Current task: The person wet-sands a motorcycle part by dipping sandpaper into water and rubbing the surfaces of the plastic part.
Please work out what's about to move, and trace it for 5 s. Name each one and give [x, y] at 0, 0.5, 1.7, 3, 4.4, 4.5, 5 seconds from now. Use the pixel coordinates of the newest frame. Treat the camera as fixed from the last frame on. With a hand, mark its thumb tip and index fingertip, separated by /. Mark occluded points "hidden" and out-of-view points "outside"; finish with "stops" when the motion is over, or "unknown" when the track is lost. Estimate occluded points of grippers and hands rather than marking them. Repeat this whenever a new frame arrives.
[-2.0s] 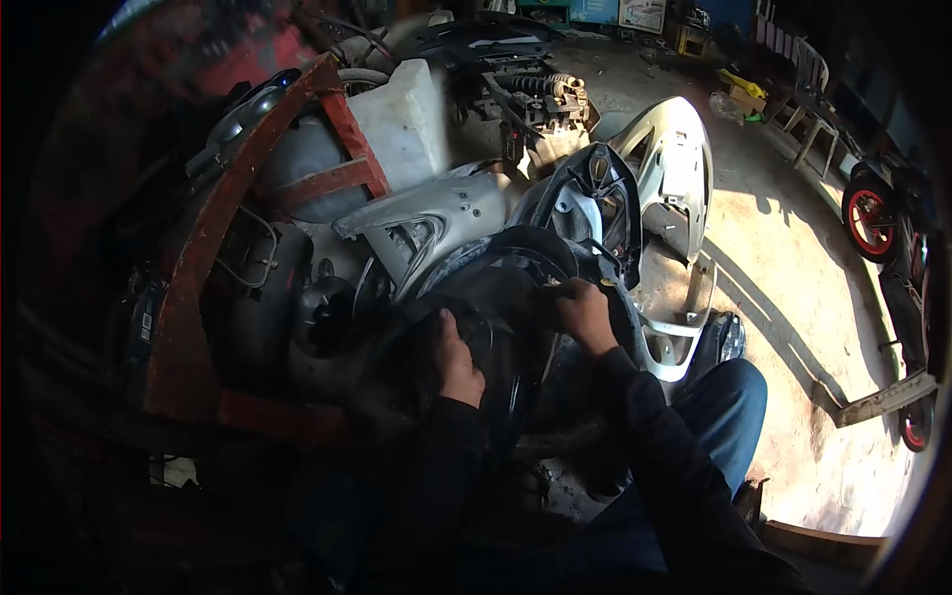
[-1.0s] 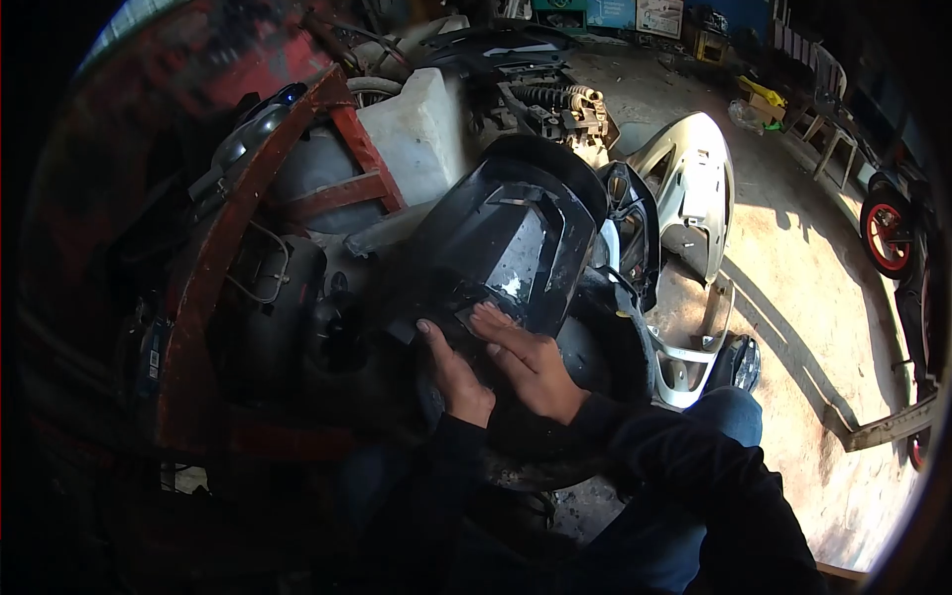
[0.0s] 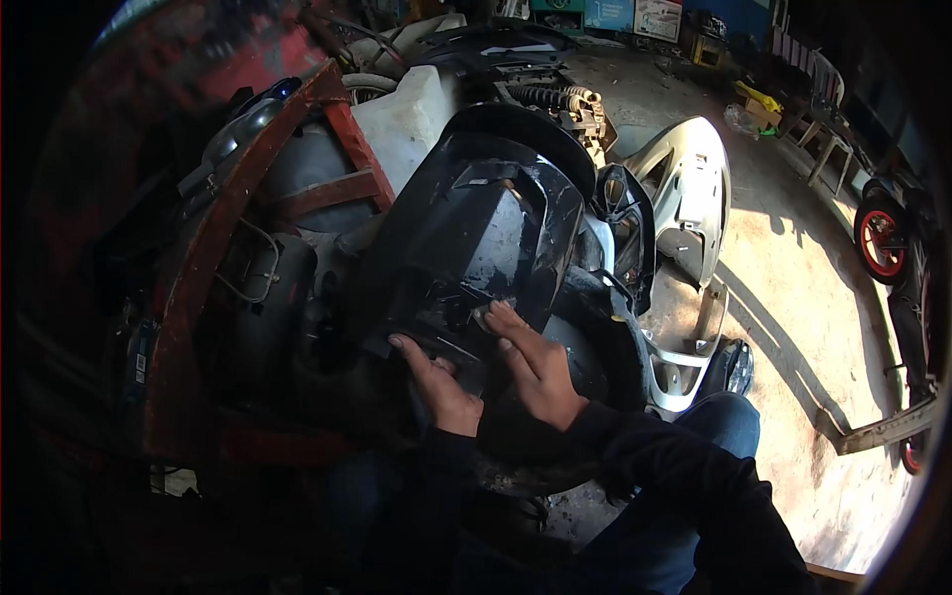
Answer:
black plastic motorcycle fender: [476, 238] [471, 247] [471, 241] [450, 241] [425, 246] [446, 240] [400, 238]
small piece of sandpaper: [488, 317] [486, 338] [467, 336] [460, 303] [488, 344] [457, 315] [518, 322]
left hand: [387, 338]/[433, 313] [384, 342]/[427, 320] [379, 340]/[428, 311] [367, 335]/[407, 305] [370, 342]/[404, 299] [377, 349]/[413, 310] [374, 342]/[405, 294]
right hand: [505, 345]/[492, 317] [501, 367]/[485, 341] [480, 373]/[465, 344] [475, 346]/[463, 309] [502, 379]/[483, 344] [483, 368]/[460, 330] [521, 352]/[516, 319]

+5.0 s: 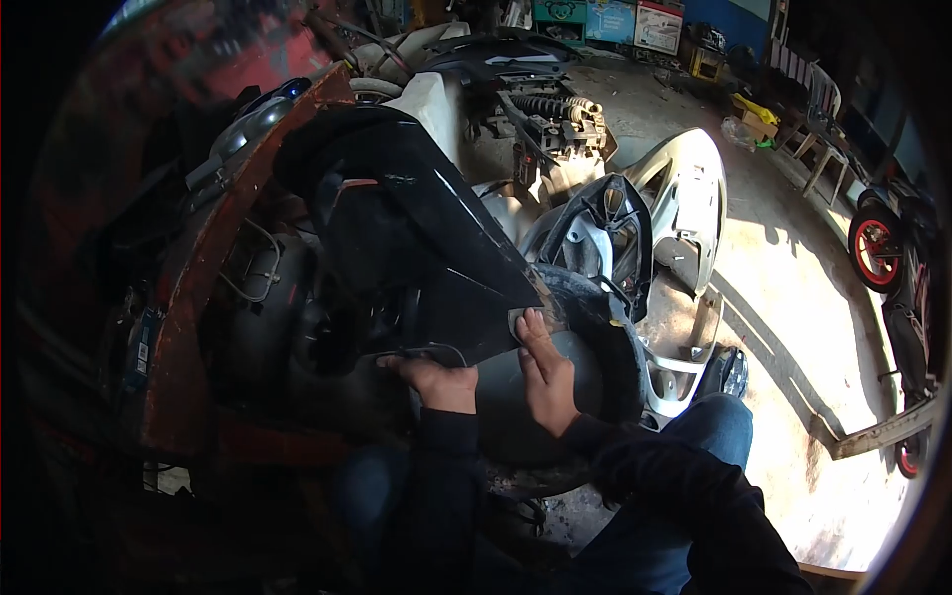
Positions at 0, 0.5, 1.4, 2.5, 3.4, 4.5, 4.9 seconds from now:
black plastic motorcycle fender: [409, 238] [398, 236] [401, 251] [454, 217] [470, 253] [496, 276] [471, 258]
small piece of sandpaper: [522, 323] [543, 305] [505, 330] [484, 298] [483, 343] [488, 307] [483, 262]
left hand: [380, 340]/[412, 294] [371, 347]/[406, 292] [377, 356]/[402, 294] [379, 357]/[415, 315] [394, 353]/[435, 326] [442, 330]/[470, 327] [439, 278]/[460, 292]
right hand: [525, 352]/[520, 320] [547, 321]/[546, 299] [516, 354]/[512, 323] [500, 335]/[485, 297] [507, 380]/[484, 364] [512, 327]/[493, 308] [497, 288]/[480, 265]

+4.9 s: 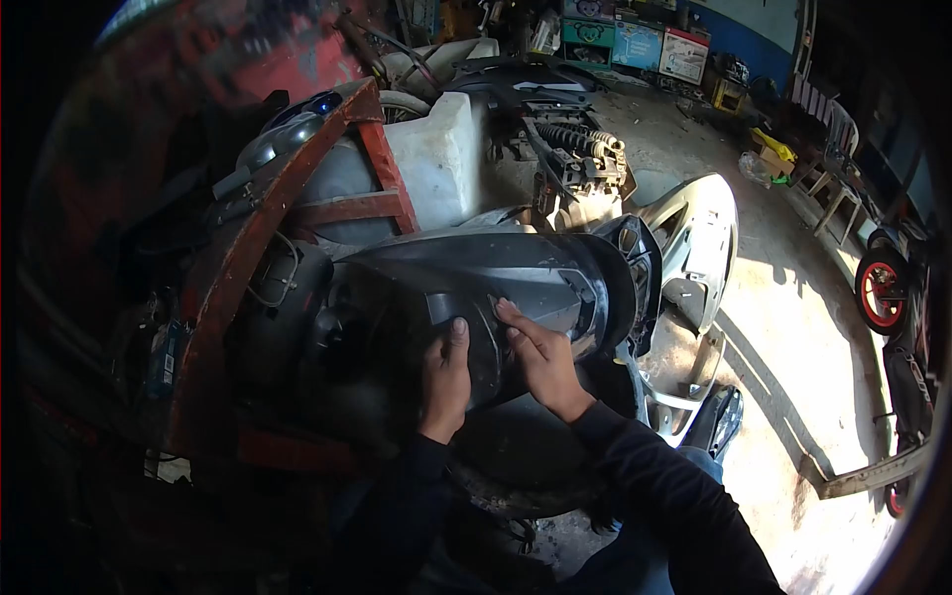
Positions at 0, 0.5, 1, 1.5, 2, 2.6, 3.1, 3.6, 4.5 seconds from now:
black plastic motorcycle fender: [491, 302] [501, 309] [504, 332] [478, 348] [470, 361] [494, 357] [498, 354] [487, 340] [474, 298]
small piece of sandpaper: [501, 308] [490, 333] [490, 337] [562, 423] [570, 414] [484, 344] [498, 338] [476, 343] [456, 314]
left hand: [461, 321]/[477, 330] [457, 339]/[476, 350] [469, 374]/[478, 375] [458, 371]/[456, 372] [460, 355]/[462, 361] [475, 368]/[475, 373] [486, 373]/[484, 377] [466, 365]/[474, 366] [461, 362]/[467, 360]
right hand: [513, 334]/[498, 310] [511, 353]/[494, 333] [503, 364]/[490, 341] [560, 411]/[555, 414] [567, 424]/[561, 417] [496, 367]/[486, 352] [506, 347]/[494, 337] [490, 358]/[477, 341] [470, 331]/[466, 318]

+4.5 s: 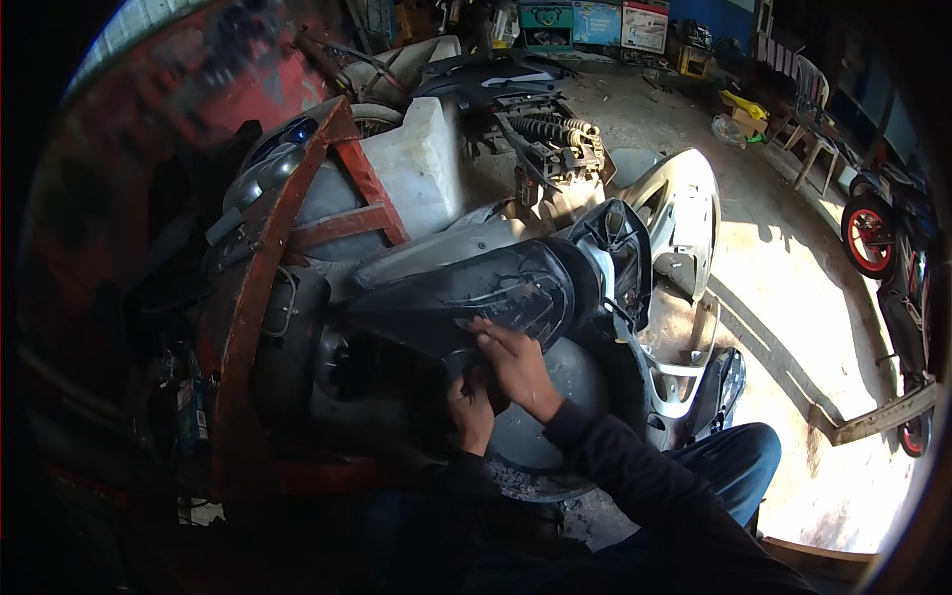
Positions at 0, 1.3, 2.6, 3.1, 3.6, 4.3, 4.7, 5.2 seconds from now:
black plastic motorcycle fender: [479, 305] [480, 315] [518, 310] [507, 310] [508, 316] [518, 326] [514, 321] [517, 333]
small piece of sandpaper: [467, 324] [499, 344] [491, 302] [492, 318] [484, 338] [505, 313] [503, 345] [524, 325]
left hand: [477, 367]/[481, 363] [494, 366]/[496, 362] [464, 347]/[482, 351] [455, 344]/[468, 345] [468, 349]/[482, 346] [484, 357]/[490, 365] [478, 349]/[486, 361] [512, 378]/[501, 377]
right hand: [483, 339]/[476, 326] [510, 359]/[505, 345] [499, 317]/[489, 306] [503, 331]/[490, 320] [505, 356]/[489, 341] [516, 326]/[506, 313] [517, 367]/[504, 353] [532, 346]/[522, 333]

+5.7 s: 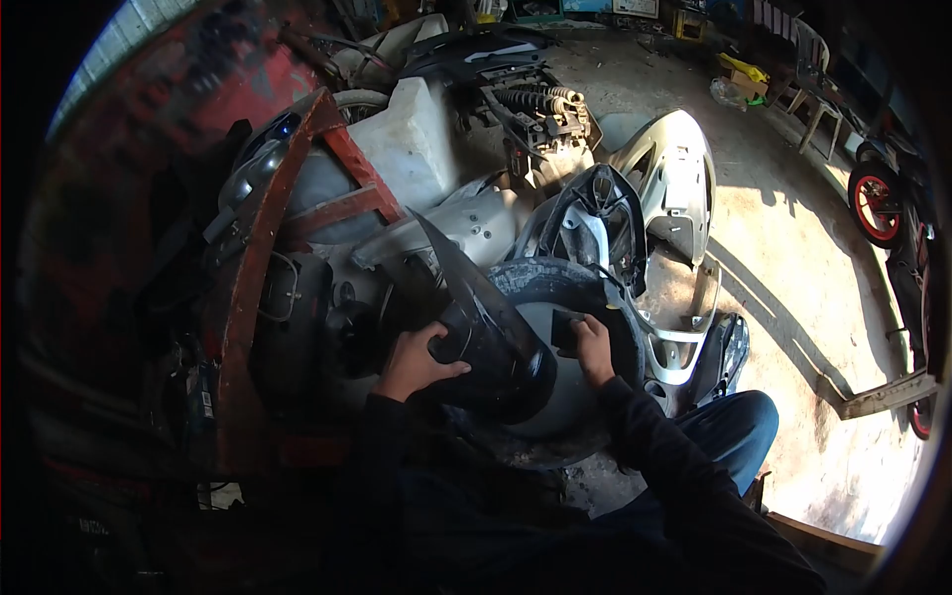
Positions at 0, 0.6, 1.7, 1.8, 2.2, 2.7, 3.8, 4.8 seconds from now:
black plastic motorcycle fender: [473, 335] [488, 315] [450, 308] [452, 308] [450, 303] [461, 275] [493, 323] [507, 311]
small piece of sandpaper: [565, 330] [589, 373] [481, 327] [485, 322] [484, 319] [490, 308] [530, 322] [517, 334]
left hand: [466, 368]/[444, 335] [470, 339]/[456, 318] [526, 356]/[512, 344] [523, 350]/[509, 337] [464, 332]/[489, 312] [464, 324]/[481, 307] [473, 369]/[478, 387] [476, 371]/[476, 392]
right hand: [572, 320]/[566, 319] [583, 370]/[591, 368] [486, 362]/[479, 321] [492, 362]/[483, 317] [507, 345]/[490, 318] [522, 337]/[491, 314] [531, 361]/[525, 322] [534, 342]/[522, 321]

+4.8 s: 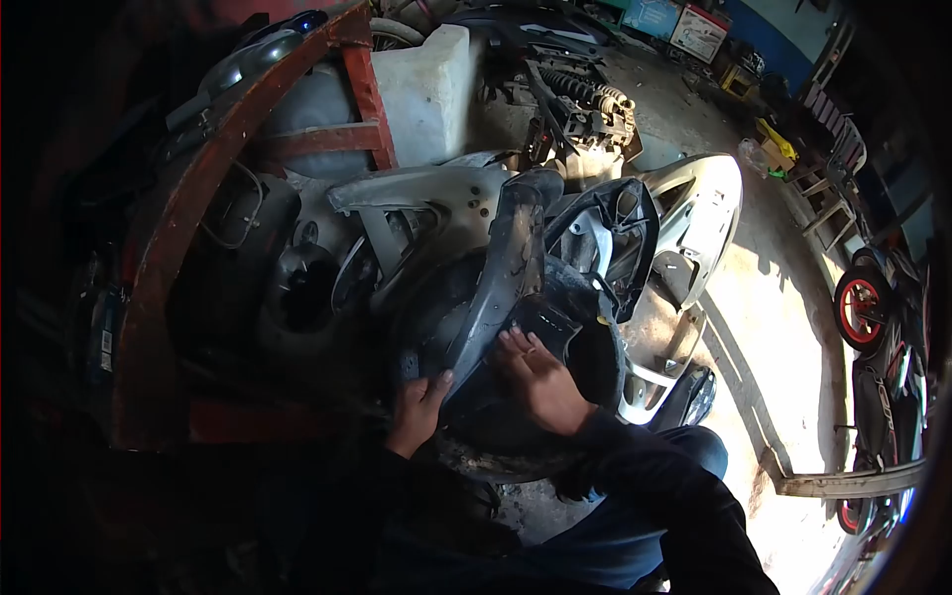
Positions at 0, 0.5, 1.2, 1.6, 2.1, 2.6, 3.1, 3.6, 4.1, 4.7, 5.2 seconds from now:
black plastic motorcycle fender: [503, 309] [502, 306] [506, 299] [509, 298] [502, 294] [506, 300] [512, 298] [513, 297] stops
small piece of sandpaper: [509, 341] [523, 323] [535, 305] [520, 329] [507, 363] [531, 365] [546, 357] [542, 348] [521, 352] [537, 300] [533, 327]
left hand: [450, 372]/[441, 396] [450, 370]/[441, 395] [460, 365]/[449, 393] [459, 361]/[444, 389] [453, 359]/[446, 397] [452, 362]/[446, 393] [454, 361]/[460, 390] [457, 369]/[454, 401] [464, 367]/[460, 395] [465, 363]/[458, 390] [474, 370]/[470, 396]
right hand: [526, 355]/[518, 327] [521, 354]/[514, 332] [530, 340]/[523, 315] [524, 352]/[520, 334] [522, 393]/[510, 371] [536, 396]/[532, 369] [549, 387]/[545, 362] [549, 375]/[543, 351] [525, 388]/[515, 361] [539, 334]/[532, 309] [535, 362]/[528, 335]

